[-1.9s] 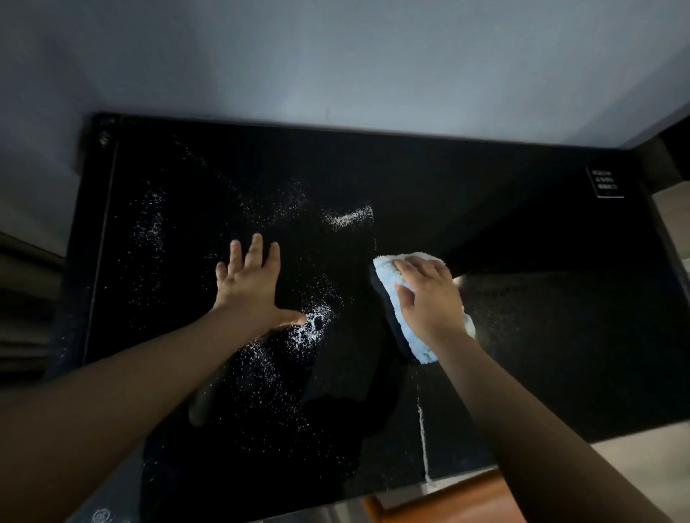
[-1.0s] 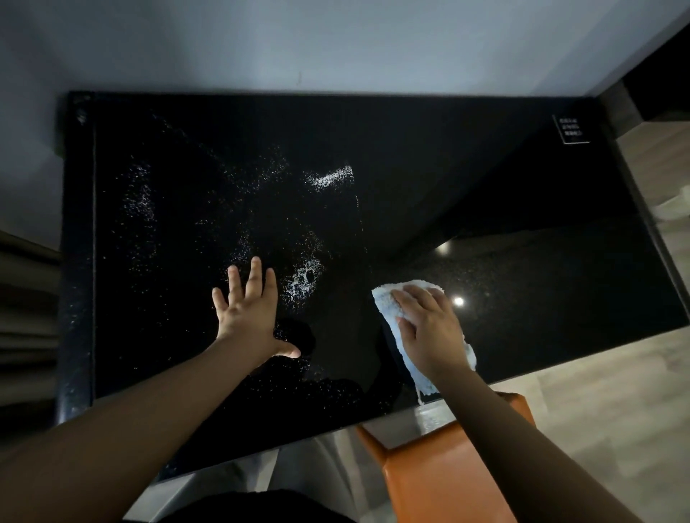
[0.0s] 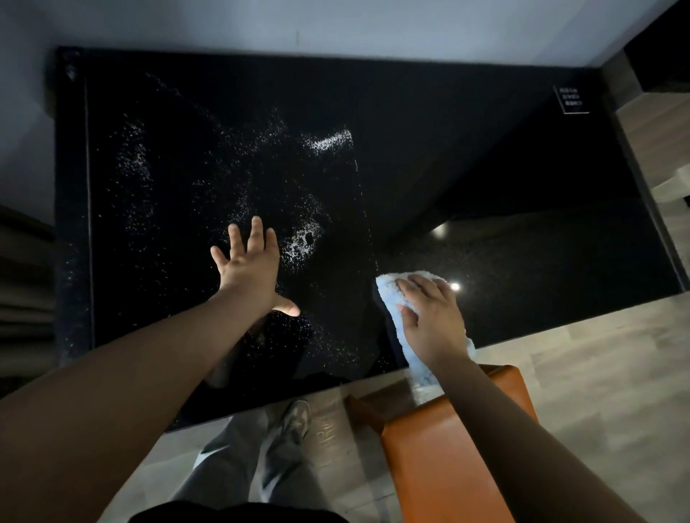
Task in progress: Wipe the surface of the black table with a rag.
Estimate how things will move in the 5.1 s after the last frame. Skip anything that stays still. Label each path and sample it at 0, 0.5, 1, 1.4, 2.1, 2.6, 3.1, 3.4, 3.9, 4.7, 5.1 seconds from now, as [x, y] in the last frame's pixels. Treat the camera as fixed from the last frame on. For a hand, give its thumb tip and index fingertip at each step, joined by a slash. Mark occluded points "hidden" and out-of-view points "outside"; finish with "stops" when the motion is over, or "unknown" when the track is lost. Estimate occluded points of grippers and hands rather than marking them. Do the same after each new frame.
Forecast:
light blue rag: [418, 325] [426, 386] [420, 380] [385, 294] [359, 135] [343, 83] [341, 94] [347, 107] [354, 130] [364, 180] [369, 199]
left hand: [300, 314]/[268, 227] [299, 314]/[268, 227] [300, 313]/[267, 227] [258, 268]/[225, 189] [236, 231]/[200, 154] [236, 228]/[199, 153] [236, 227]/[200, 149] [237, 229]/[202, 150] [237, 229]/[203, 151] [237, 230]/[205, 151] [238, 226]/[185, 152]
right hand: [406, 308]/[403, 283] [415, 366]/[411, 338] [411, 353]/[408, 322] [381, 263]/[378, 232] [350, 99]/[350, 76] [330, 50]/[330, 32] [326, 69]/[325, 55] [329, 82]/[325, 69] [336, 107]/[332, 93] [350, 160]/[345, 141] [354, 180]/[349, 161]

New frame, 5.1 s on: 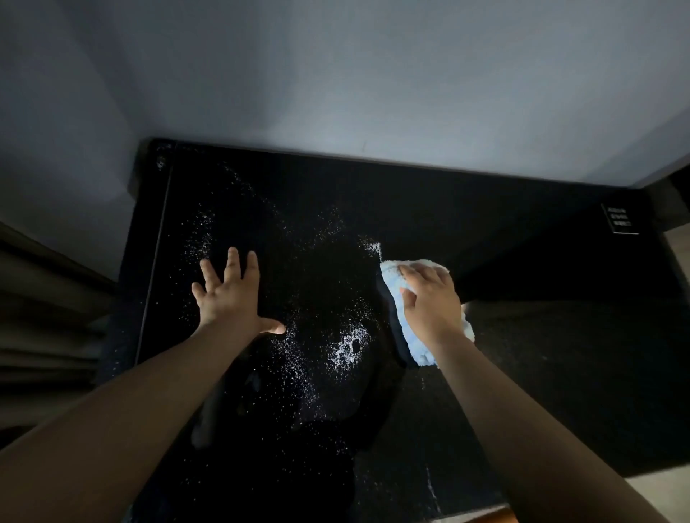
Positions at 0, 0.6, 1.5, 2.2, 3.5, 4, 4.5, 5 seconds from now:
light blue rag: [420, 310] [426, 359] [441, 479] outside [402, 218] [378, 184] [379, 196] [385, 224]
left hand: [287, 326]/[249, 249] [300, 415]/[279, 326] [297, 444]/[278, 337] [297, 446]/[279, 338] [279, 324]/[245, 244] stops
right hand: [407, 289]/[403, 268] [410, 337]/[406, 311] [425, 457]/[422, 420] outside/[438, 499] [393, 189]/[394, 170] [364, 161]/[360, 146] [361, 177]/[358, 165] [366, 207]/[361, 191]

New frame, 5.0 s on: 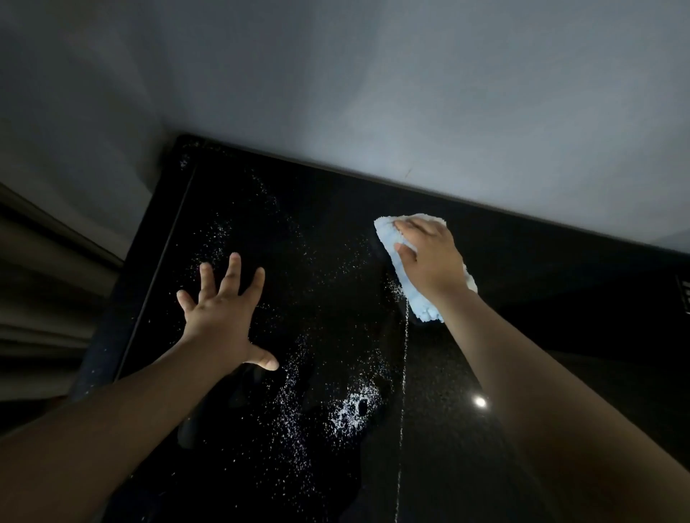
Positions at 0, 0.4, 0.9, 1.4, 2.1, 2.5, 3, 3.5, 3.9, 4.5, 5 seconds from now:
light blue rag: [419, 266] [421, 295] [419, 342] [419, 401] outside outside outside outside [431, 440] [415, 250] [387, 219]
left hand: [280, 367]/[260, 264] [281, 368]/[261, 265] [279, 368]/[261, 265] [285, 383]/[272, 301] outside/[250, 410] outside/[252, 409] outside/[253, 409] outside/[252, 394] [253, 413]/[231, 311] [268, 398]/[237, 288] [269, 394]/[236, 288]
right hand: [401, 243]/[398, 223] [401, 272]/[397, 250] [402, 321]/[400, 298] [402, 380]/[400, 349] [394, 518]/[394, 473] outside outside outside [435, 398]/[444, 356] [408, 218]/[415, 193] [370, 190]/[373, 179]

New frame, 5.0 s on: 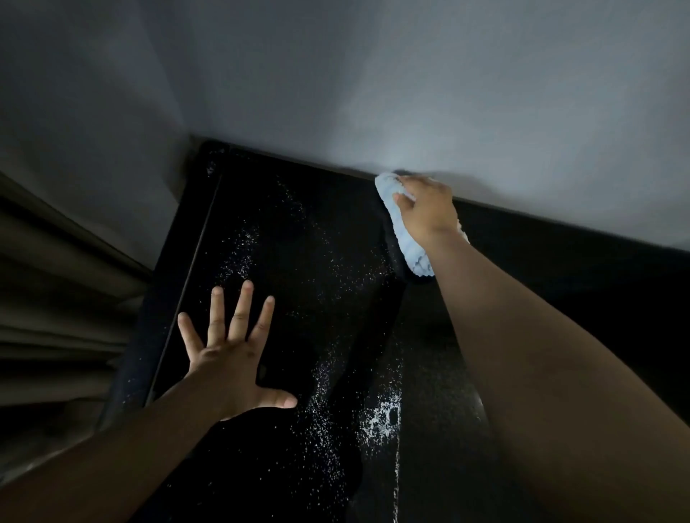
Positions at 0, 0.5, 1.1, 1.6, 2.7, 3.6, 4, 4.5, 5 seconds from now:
light blue rag: [412, 224] [415, 244] [415, 295] [416, 345] [410, 482] outside outside outside outside
left hand: [304, 405]/[266, 297] [303, 405]/[266, 296] [302, 407]/[266, 298] [300, 407]/[267, 298] [272, 511]/[257, 408] outside/[251, 424] outside/[251, 423] outside/[252, 425] outside/[235, 470]
right hand: [395, 195]/[397, 183] [398, 218]/[395, 204] [396, 270]/[396, 248] [395, 325]/[396, 302] [393, 456]/[394, 421] outside outside outside outside

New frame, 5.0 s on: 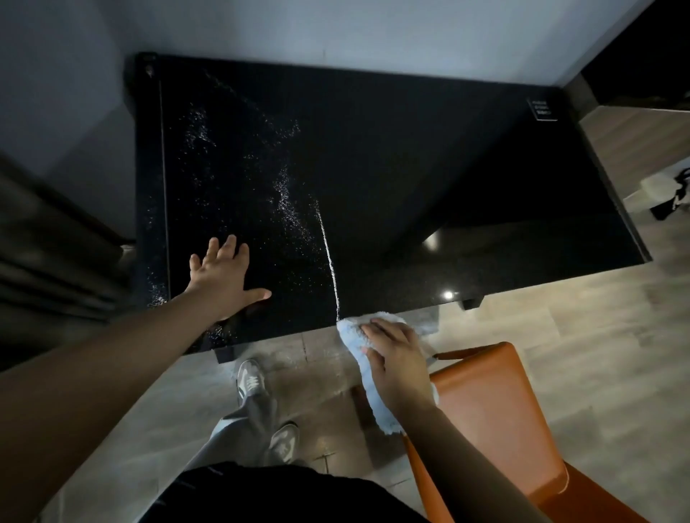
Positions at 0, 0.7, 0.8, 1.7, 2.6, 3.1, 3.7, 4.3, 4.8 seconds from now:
light blue rag: [382, 370] [337, 311] [325, 295] [296, 158] [293, 94] [295, 106] [296, 139] [304, 183] [307, 207]
left hand: [270, 291]/[243, 240] [213, 267]/[199, 212] [204, 248]/[194, 194] [210, 159]/[191, 122] [209, 157]/[194, 137] [208, 157]/[193, 138] [208, 156]/[192, 136] [207, 153]/[191, 125] [214, 185]/[203, 152]
right hand: [373, 350]/[365, 329] [335, 281]/[338, 258] [325, 266]/[331, 244] [295, 130]/[300, 115] [278, 67]/[282, 62] [280, 81]/[284, 74] [279, 112]/[290, 113] [294, 163]/[303, 151] [298, 186]/[307, 175]

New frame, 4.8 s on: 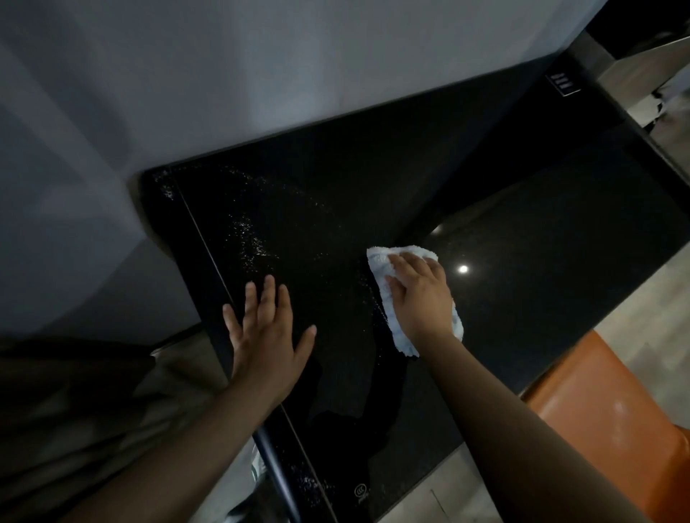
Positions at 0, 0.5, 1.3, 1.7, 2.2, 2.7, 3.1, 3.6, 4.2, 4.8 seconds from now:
light blue rag: [410, 298] [446, 352] [504, 437] [535, 458] [431, 333] [355, 197] [301, 157] [306, 171] [333, 214] [355, 248]
left hand: [313, 320]/[279, 279] [343, 367]/[300, 303] [342, 377]/[303, 304] [344, 371]/[302, 305] [282, 307]/[244, 272] [261, 277]/[229, 260] stops
right hand: [393, 277]/[393, 258] [432, 330]/[432, 304] [490, 411]/[492, 380] [529, 428]/[528, 398] [419, 305]/[414, 275] [339, 171]/[332, 152] [278, 130]/[273, 117] [280, 150]/[275, 136] [310, 198]/[304, 183] [333, 233]/[329, 218]

